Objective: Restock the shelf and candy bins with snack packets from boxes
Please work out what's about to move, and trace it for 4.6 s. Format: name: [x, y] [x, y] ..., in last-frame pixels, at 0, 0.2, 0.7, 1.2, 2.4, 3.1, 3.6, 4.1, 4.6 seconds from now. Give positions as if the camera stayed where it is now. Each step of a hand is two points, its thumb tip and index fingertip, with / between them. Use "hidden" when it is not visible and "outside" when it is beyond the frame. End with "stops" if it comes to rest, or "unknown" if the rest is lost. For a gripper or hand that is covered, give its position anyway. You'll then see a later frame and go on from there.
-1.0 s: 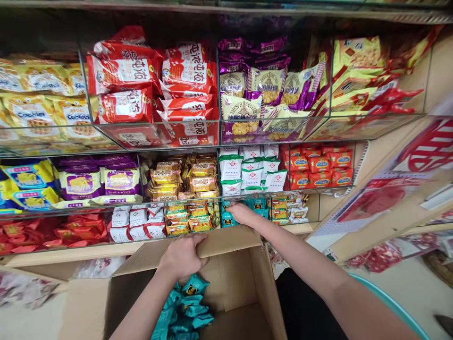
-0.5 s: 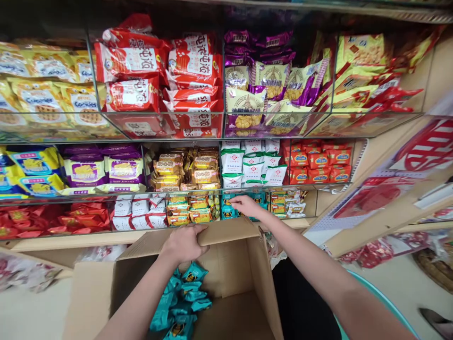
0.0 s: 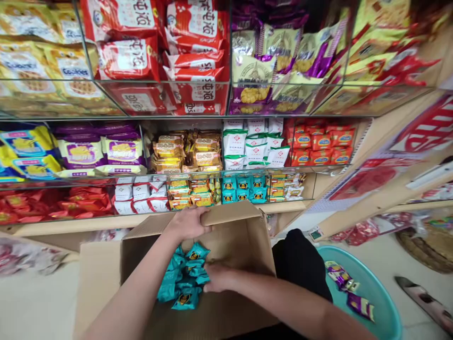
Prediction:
open cardboard box: [191, 274] [192, 270] [196, 263] [196, 263] [196, 263] [194, 255] stops
teal snack packet: [201, 277] [200, 271] [254, 254] [266, 254] [302, 246] [275, 181] [271, 179] stops
left hand: [213, 227]/[211, 210] [213, 225]/[210, 208] [217, 224]/[219, 216] [236, 234]/[234, 252] [259, 224]/[259, 218] [245, 207]/[238, 203] stops
right hand: [208, 297]/[204, 275] [208, 280]/[204, 273] [245, 253]/[241, 253] [264, 236]/[255, 245] [276, 259]/[274, 241] [263, 184]/[262, 185] [264, 181]/[263, 182] [262, 188]/[257, 178] [262, 191]/[258, 182]

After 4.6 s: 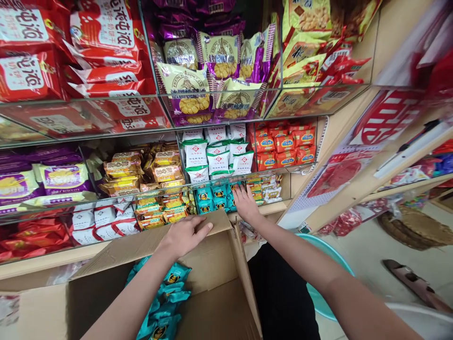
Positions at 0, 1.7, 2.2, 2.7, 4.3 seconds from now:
open cardboard box: [163, 287] [156, 299] [155, 292] [153, 292] [154, 330]
left hand: [211, 226]/[209, 220] [209, 229]/[207, 223] [208, 228]/[205, 224] [204, 226]/[205, 220] [215, 283]/[211, 259]
right hand: [238, 201]/[234, 192] [180, 321]/[177, 299] outside/[168, 335] [181, 324]/[176, 327] unknown

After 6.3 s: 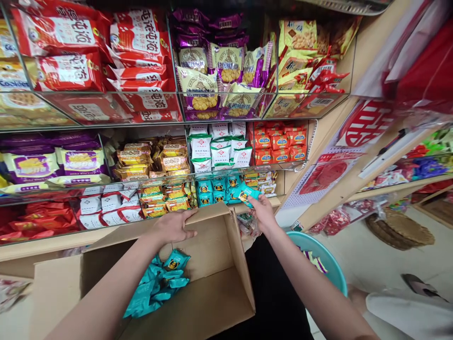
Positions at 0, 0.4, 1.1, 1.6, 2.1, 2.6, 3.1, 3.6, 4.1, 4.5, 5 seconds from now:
open cardboard box: [164, 276] [165, 273] [168, 272] [168, 272] [167, 268] [163, 259] [164, 261] [163, 259] [164, 260] [164, 264] [165, 264]
teal snack packet: [245, 194] [228, 188] [216, 185] [215, 186] [217, 187] [223, 192] [239, 207] [244, 219] [244, 215] [231, 194] [217, 183]
right hand: [248, 197]/[254, 199] [228, 188]/[233, 188] [207, 181]/[208, 182] [211, 181]/[210, 183] [212, 180]/[211, 182] [229, 192]/[234, 193] [243, 212]/[247, 213] [249, 226]/[252, 226] [246, 222]/[250, 224] [237, 199]/[243, 200] [214, 181]/[218, 180]

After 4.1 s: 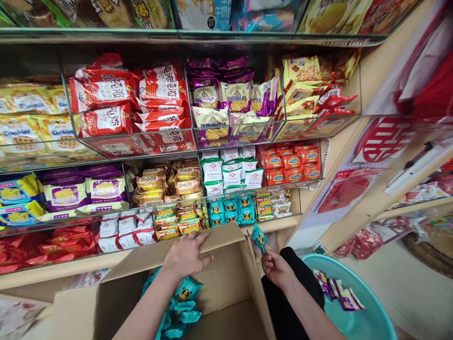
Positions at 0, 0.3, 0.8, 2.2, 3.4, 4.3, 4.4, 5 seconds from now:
open cardboard box: [180, 293] [180, 297] [181, 297] [184, 304] [186, 299] [178, 301] [177, 296] [177, 293]
teal snack packet: [260, 238] [245, 214] [231, 203] hidden hidden hidden hidden hidden
left hand: [211, 256]/[209, 232] [212, 257]/[209, 232] [213, 255]/[210, 233] [214, 257]/[210, 234] [214, 254]/[211, 233] [200, 291]/[214, 272] [191, 292]/[197, 270] [197, 299]/[198, 291]
right hand: [263, 246]/[268, 248] [251, 220]/[258, 221] [227, 201]/[231, 200] [223, 212]/[221, 207] [214, 195]/[213, 197] [249, 257]/[249, 235] stops

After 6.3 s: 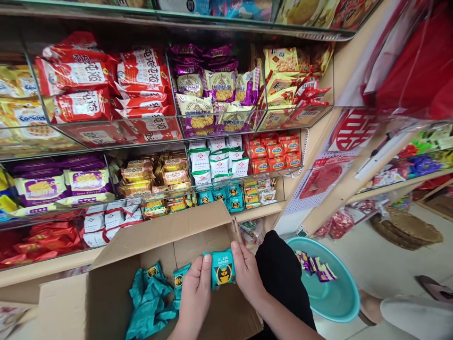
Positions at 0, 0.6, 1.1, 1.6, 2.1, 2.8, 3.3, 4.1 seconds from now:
open cardboard box: [166, 283] [166, 283] [171, 282] [171, 270] [174, 273] [174, 275] [178, 255] [178, 256]
teal snack packet: [222, 269] [234, 245] [234, 200] [221, 194] [226, 194] hidden hidden hidden
left hand: [213, 257]/[215, 271] [220, 237]/[225, 251] [200, 220]/[197, 222] stops
right hand: [233, 244]/[233, 260] [245, 249]/[244, 233] [238, 202]/[244, 200] [221, 188]/[223, 189] [223, 183]/[221, 185] [214, 194]/[218, 193] [211, 191]/[215, 191] [208, 191]/[213, 190]

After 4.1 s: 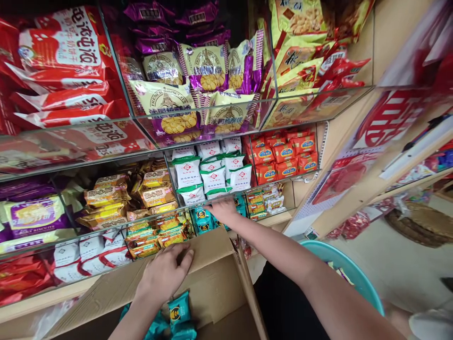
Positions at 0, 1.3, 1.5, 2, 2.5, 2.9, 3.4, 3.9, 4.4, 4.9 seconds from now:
open cardboard box: [166, 302] [158, 313] [159, 316] [160, 313] [159, 310] [157, 308] [156, 317] [157, 321] [157, 323] [157, 325]

